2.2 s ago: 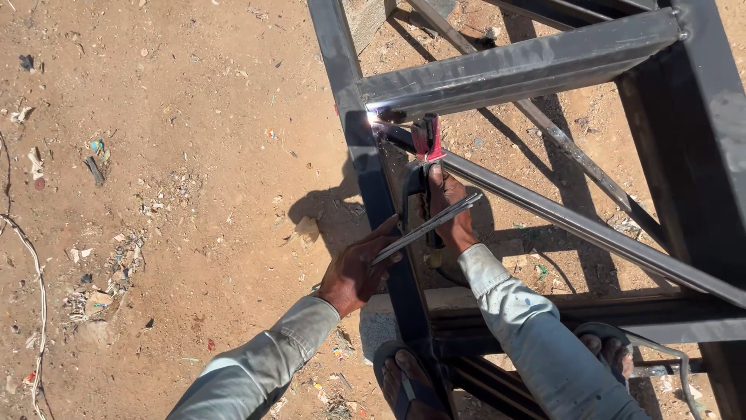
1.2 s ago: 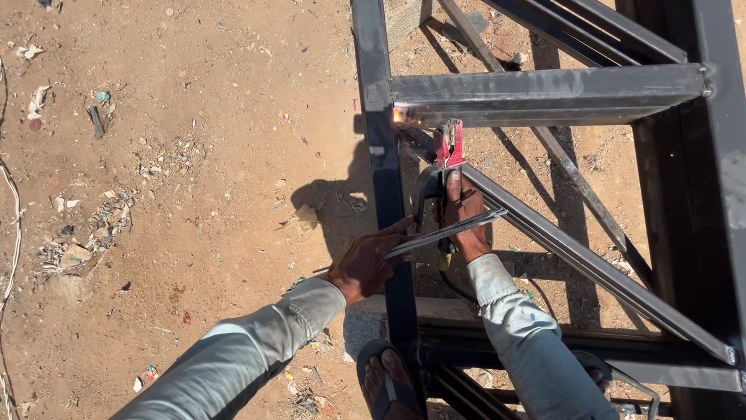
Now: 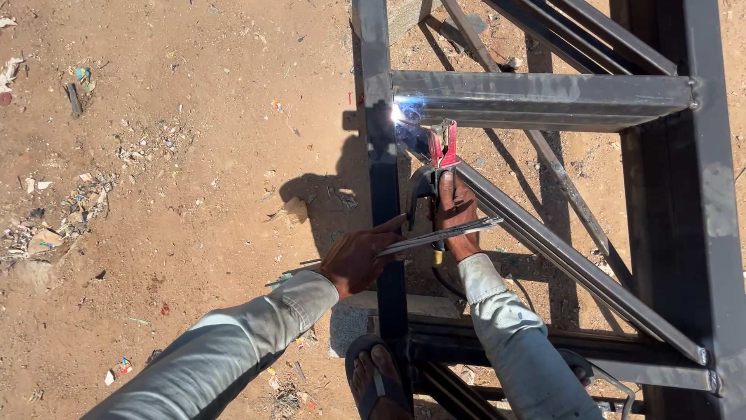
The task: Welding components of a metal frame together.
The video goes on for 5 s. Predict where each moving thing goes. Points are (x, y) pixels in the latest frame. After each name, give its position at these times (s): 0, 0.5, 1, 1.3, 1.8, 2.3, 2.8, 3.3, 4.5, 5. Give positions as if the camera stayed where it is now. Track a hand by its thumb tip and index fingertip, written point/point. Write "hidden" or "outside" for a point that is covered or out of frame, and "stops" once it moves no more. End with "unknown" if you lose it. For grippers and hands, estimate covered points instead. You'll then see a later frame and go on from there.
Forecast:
red and black electrode holder: (442, 171) (444, 171) (444, 170) (475, 162) (681, 143) outside outside outside (644, 118) (555, 177)
bundle of welding rods: (439, 236) (440, 234) (439, 233) (435, 195) (385, 74) (295, 156) (342, 362) hidden (504, 227) (510, 232)
left hand: (397, 256)/(399, 247) (397, 255)/(399, 248) (401, 255)/(401, 245) (389, 226)/(403, 216) (376, 123)/(380, 143) (293, 186)/(287, 215) (331, 400)/outside unknown
right hand: (445, 172)/(430, 163) (447, 171)/(430, 167) (446, 171)/(431, 166) (481, 163)/(468, 178) (678, 166)/(724, 149) outside outside outside/(731, 314) (658, 123)/(614, 143) (562, 180)/(546, 199)

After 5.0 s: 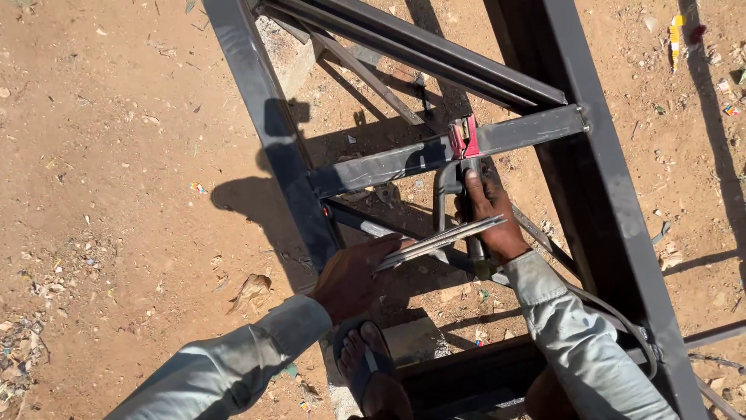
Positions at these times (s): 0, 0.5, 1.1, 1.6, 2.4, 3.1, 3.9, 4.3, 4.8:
red and black electrode holder: (467, 167) (452, 195) (353, 227) (348, 252) (349, 251) (351, 254) stops
bundle of welding rods: (434, 244) (426, 236) (283, 292) (308, 278) (311, 282) (315, 286) stops
left hand: (387, 268)/(407, 234) (382, 265)/(397, 238) (312, 299)/(316, 271) (319, 299)/(322, 279) (322, 301)/(323, 279) (325, 303)/(327, 283) stops
right hand: (472, 173)/(466, 185) (449, 215)/(448, 212) (361, 264)/(358, 236) (356, 282)/(359, 254) (357, 281)/(358, 253) (358, 279)/(360, 255) stops

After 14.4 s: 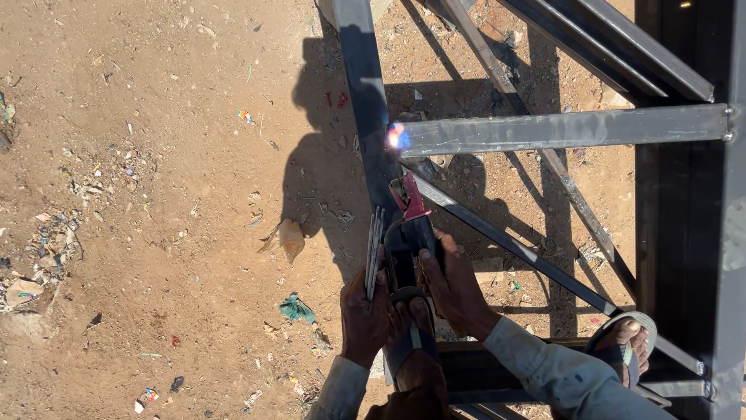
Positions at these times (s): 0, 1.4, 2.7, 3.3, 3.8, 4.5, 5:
left hand: (382, 271)/(384, 250) (383, 272)/(390, 262) (384, 273)/(392, 264) (384, 272)/(384, 251) (385, 271)/(393, 265) (385, 272)/(389, 255) (385, 270)/(392, 266)

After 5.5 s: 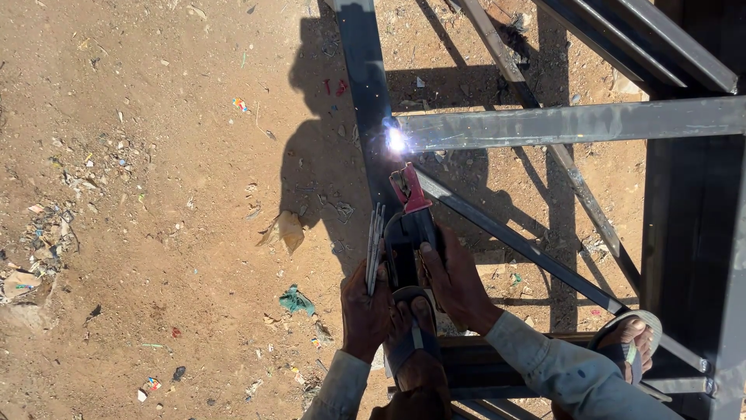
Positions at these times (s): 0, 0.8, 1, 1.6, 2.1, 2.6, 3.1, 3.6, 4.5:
red and black electrode holder: (417, 216) (417, 216) (417, 215) (417, 216) (418, 218) (423, 224) (422, 221) (419, 221) (434, 222)
bundle of welding rods: (374, 249) (377, 249) (376, 248) (377, 250) (378, 252) (379, 260) (382, 255) (380, 255) (388, 263)
left hand: (384, 266)/(391, 263) (384, 265)/(391, 261) (385, 265)/(392, 265) (385, 268)/(392, 261) (385, 269)/(392, 267) (388, 273)/(392, 258) (388, 271)/(393, 265) (387, 273)/(393, 268) (396, 282)/(402, 259)
right hand: (424, 246)/(423, 231) (424, 245)/(425, 230) (424, 245)/(425, 228) (424, 246)/(425, 232) (425, 249)/(427, 225) (429, 254)/(430, 227) (426, 256)/(430, 228) (426, 255)/(429, 228) (443, 248)/(435, 231)

